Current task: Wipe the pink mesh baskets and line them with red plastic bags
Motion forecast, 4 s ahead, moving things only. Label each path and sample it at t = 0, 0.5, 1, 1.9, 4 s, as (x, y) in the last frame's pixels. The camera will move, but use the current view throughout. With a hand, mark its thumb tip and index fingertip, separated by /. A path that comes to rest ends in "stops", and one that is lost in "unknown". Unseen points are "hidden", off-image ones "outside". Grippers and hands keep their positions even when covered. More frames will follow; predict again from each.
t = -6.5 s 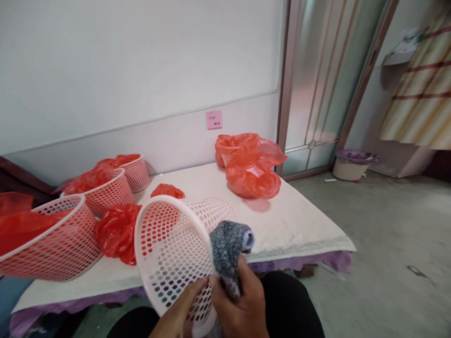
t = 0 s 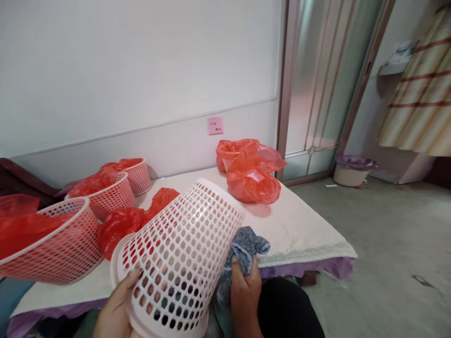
pink mesh basket: (182, 258) (176, 246) (183, 252) (180, 252) hidden
gray knitted cloth: (243, 253) (231, 260) (216, 267) (234, 238) (237, 250)
left hand: (147, 271)/(153, 257) (147, 255)/(154, 239) (164, 239)/(173, 231) (171, 272)/(164, 257) unknown

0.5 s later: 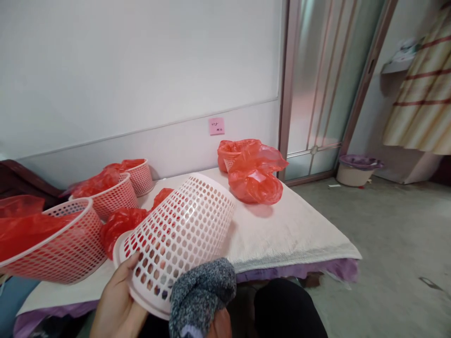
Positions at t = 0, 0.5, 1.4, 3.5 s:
pink mesh basket: (178, 246) (185, 252) (182, 252) hidden
gray knitted cloth: (233, 260) (218, 268) (236, 239) (239, 251)
left hand: (150, 255)/(156, 240) (167, 239)/(175, 232) (173, 272)/(166, 257) unknown

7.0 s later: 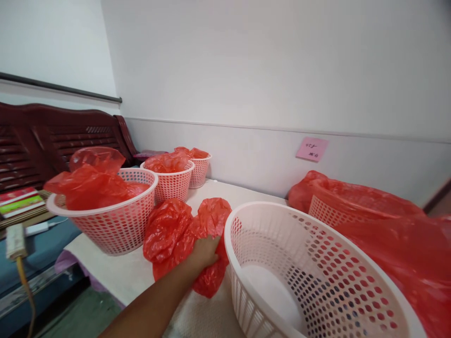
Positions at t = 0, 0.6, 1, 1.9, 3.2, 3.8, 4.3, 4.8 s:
red plastic bag: hidden (191, 224) (188, 231) (398, 60) (333, 326) outside outside (350, 333)

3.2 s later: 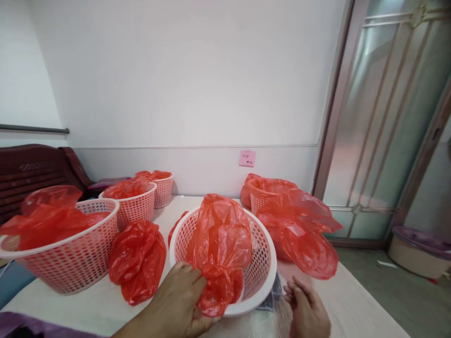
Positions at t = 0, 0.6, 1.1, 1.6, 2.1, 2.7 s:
red plastic bag: (218, 252) (217, 264) (227, 255) (221, 249) (228, 264) (228, 263)
left hand: (217, 314)/(203, 303) (206, 337)/(206, 316) (191, 295)/(190, 283) (195, 293)/(201, 283) (195, 321)/(205, 294) (191, 290)/(188, 297)
right hand: (293, 284)/(291, 279) (245, 293)/(235, 288) (282, 278)/(278, 279) (260, 253)/(263, 248) (265, 275)/(260, 276) (265, 273)/(269, 289)

